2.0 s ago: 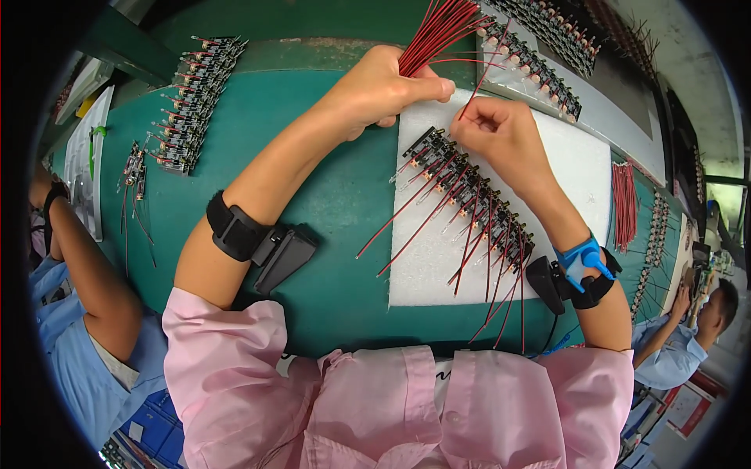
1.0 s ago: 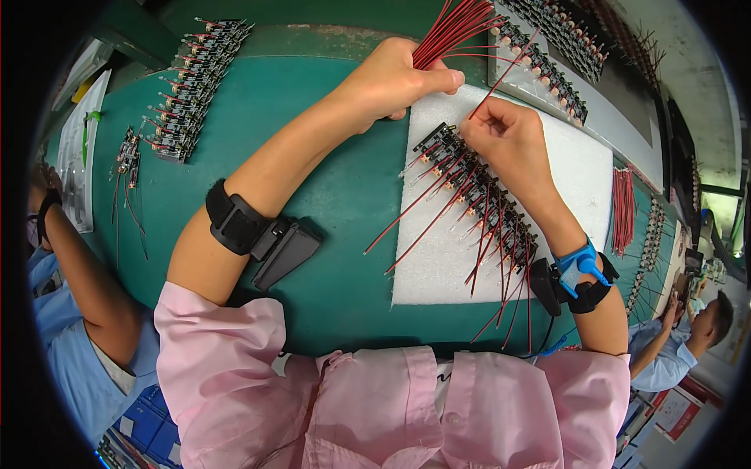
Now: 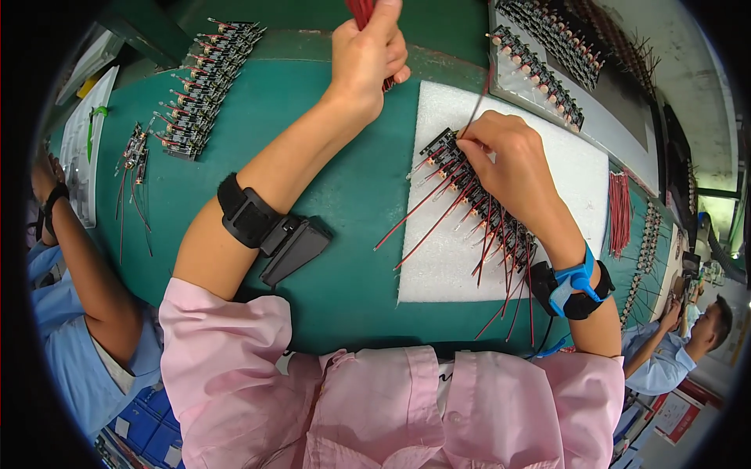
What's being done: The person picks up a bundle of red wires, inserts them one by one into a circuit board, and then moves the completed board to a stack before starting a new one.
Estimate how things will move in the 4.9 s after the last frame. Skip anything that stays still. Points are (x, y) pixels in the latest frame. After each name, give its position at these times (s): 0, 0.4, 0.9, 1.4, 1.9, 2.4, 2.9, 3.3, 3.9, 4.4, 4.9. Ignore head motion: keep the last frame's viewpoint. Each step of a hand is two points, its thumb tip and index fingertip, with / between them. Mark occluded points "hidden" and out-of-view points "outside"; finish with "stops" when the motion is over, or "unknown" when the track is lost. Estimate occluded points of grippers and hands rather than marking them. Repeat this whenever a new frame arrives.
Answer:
bundle of red wires: (364, 16) (366, 7) (419, 7) (416, 91) (407, 103) (416, 125) (414, 130) (435, 122) (477, 135) (484, 143) (473, 156)
black circuit board strip with long red wires: (481, 202) (481, 202) (481, 202) (483, 199) (515, 200) (539, 210) (539, 213) (536, 224) (687, 325) (662, 286) (659, 279)
single red wire: (478, 103) (410, 189) (393, 156) hidden hidden hidden hidden hidden hidden hidden hidden
left hand: outside/(376, 46) outside/(380, 44) (436, 32)/(391, 59) (418, 132)/(399, 132) (435, 153)/(423, 158) (453, 179)/(443, 184) (450, 182)/(441, 186) (458, 177)/(441, 191) (492, 185)/(481, 189) (496, 186)/(484, 190) (490, 197)/(473, 201)
right hand: (468, 143)/(472, 139) (473, 147)/(467, 143) (566, 188)/(561, 195) (534, 269)/(520, 261) (555, 250)/(550, 246) (572, 248)/(571, 248) (572, 250)/(567, 251) (583, 265)/(577, 265) (659, 354)/(657, 353) (646, 306)/(645, 306) (644, 302)/(641, 297)

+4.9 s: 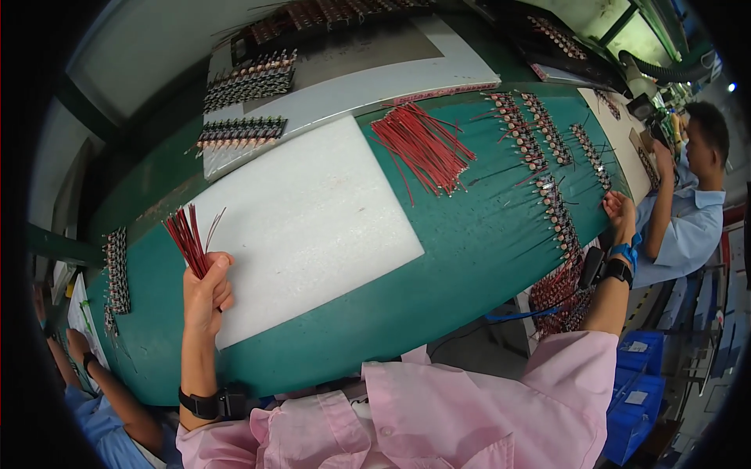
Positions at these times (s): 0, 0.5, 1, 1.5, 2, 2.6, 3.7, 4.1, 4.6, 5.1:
bundle of red wires: (190, 245) (177, 280) (109, 284) (196, 112) (200, 112) (171, 203) (266, 209) (282, 211) (289, 234) (287, 226)
black circuit board strip with short leads: (241, 132) (241, 132) (241, 132) (241, 132) (244, 134) (248, 233) stops
left hand: (225, 256)/(228, 263) (180, 293)/(183, 294) (113, 300)/(113, 304) (195, 131)/(189, 139) (206, 138)/(202, 144) (188, 234)/(192, 244) (258, 240)/(266, 234) (264, 245)/(262, 239) (272, 245)/(256, 232) (277, 249)/(263, 234)
right hand: (620, 194)/(613, 192) (675, 224)/(666, 206) (167, 272)/(166, 268) (276, 124)/(288, 126) (304, 130)/(311, 141) (316, 217)/(325, 224) (277, 222)/(276, 218) (284, 221)/(286, 212) (296, 209)/(302, 206) (305, 215)/(314, 214)

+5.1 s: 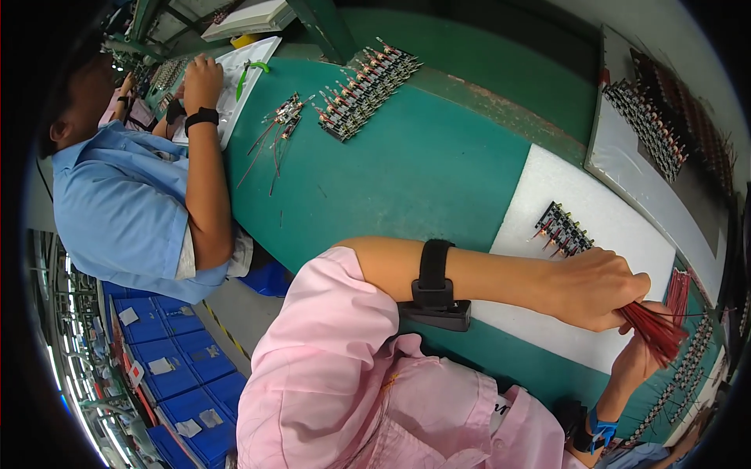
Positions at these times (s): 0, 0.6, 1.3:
bundle of red wires: (651, 327) (641, 301) (574, 346)
single red wire: hidden (643, 344) (662, 256)
left hand: (617, 314)/(625, 297) (609, 299)/(616, 286) (570, 320)/(566, 301)
right hand: (643, 313)/(641, 312) (635, 302)/(638, 297) (622, 282)/(625, 286)

